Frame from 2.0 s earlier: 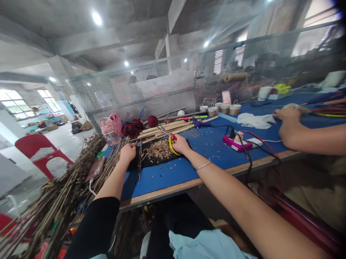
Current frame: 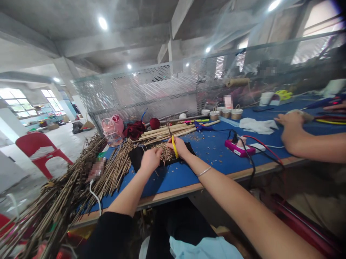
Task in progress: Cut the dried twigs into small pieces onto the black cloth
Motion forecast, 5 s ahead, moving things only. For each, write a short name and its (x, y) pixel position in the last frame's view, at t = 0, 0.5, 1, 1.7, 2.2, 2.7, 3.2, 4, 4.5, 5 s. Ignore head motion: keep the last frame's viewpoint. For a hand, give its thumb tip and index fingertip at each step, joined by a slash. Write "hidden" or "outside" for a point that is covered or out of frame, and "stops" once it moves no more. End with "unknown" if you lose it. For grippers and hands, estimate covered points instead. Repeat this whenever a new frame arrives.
thin dried twig: (152, 160) (150, 160) (150, 160) (149, 159) (146, 156) (146, 157) (138, 143) (164, 159) (161, 161) (165, 168)
left hand: (160, 149)/(159, 155) (136, 164)/(134, 162) (131, 160)/(129, 158) (151, 161)/(148, 167) (149, 164)/(147, 172) (146, 169)/(145, 173) (140, 154)/(141, 158) (160, 148)/(158, 147) (163, 155)/(160, 152) (168, 159)/(167, 159)
right hand: (166, 143)/(169, 143) (167, 142)/(171, 142) (167, 144)/(171, 142) (167, 145)/(169, 143) (167, 145)/(169, 143) (167, 145)/(169, 143) (167, 145)/(170, 144) (163, 147)/(166, 145) (165, 146)/(171, 147) (161, 150)/(163, 148)

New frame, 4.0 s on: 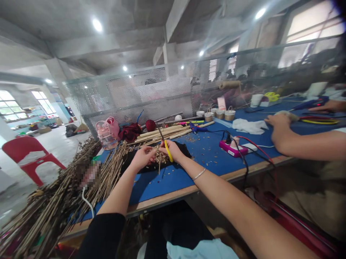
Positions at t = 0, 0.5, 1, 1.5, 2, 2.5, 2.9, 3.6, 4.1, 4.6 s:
yellow and red handled scissors: (165, 143) (165, 144) (164, 146) (166, 144) (162, 150) (161, 151) stops
thin dried twig: (160, 162) (157, 163) (161, 171) (155, 167) (159, 167) stops
left hand: (156, 150)/(154, 149) (159, 158)/(156, 154) (164, 161)/(163, 162) (158, 156)/(158, 155) stops
right hand: (159, 150)/(162, 147) (161, 148)/(167, 149) (157, 153)/(159, 151) (161, 146)/(164, 147) (157, 156)/(164, 153) (156, 159)/(162, 153) stops

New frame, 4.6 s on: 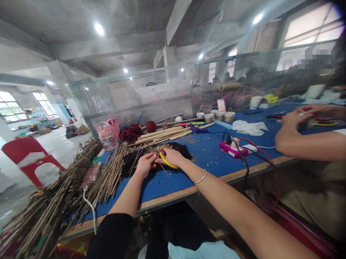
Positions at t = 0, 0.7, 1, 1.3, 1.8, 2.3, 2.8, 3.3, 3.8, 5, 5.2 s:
thin dried twig: (162, 166) (161, 166) (160, 165) (159, 165) (160, 164) (158, 162) (157, 161) (155, 160) stops
right hand: (156, 161)/(163, 154) (156, 161)/(164, 154) (157, 161)/(162, 155) (158, 156)/(163, 154) (161, 155)/(164, 156) (156, 160)/(163, 155) stops

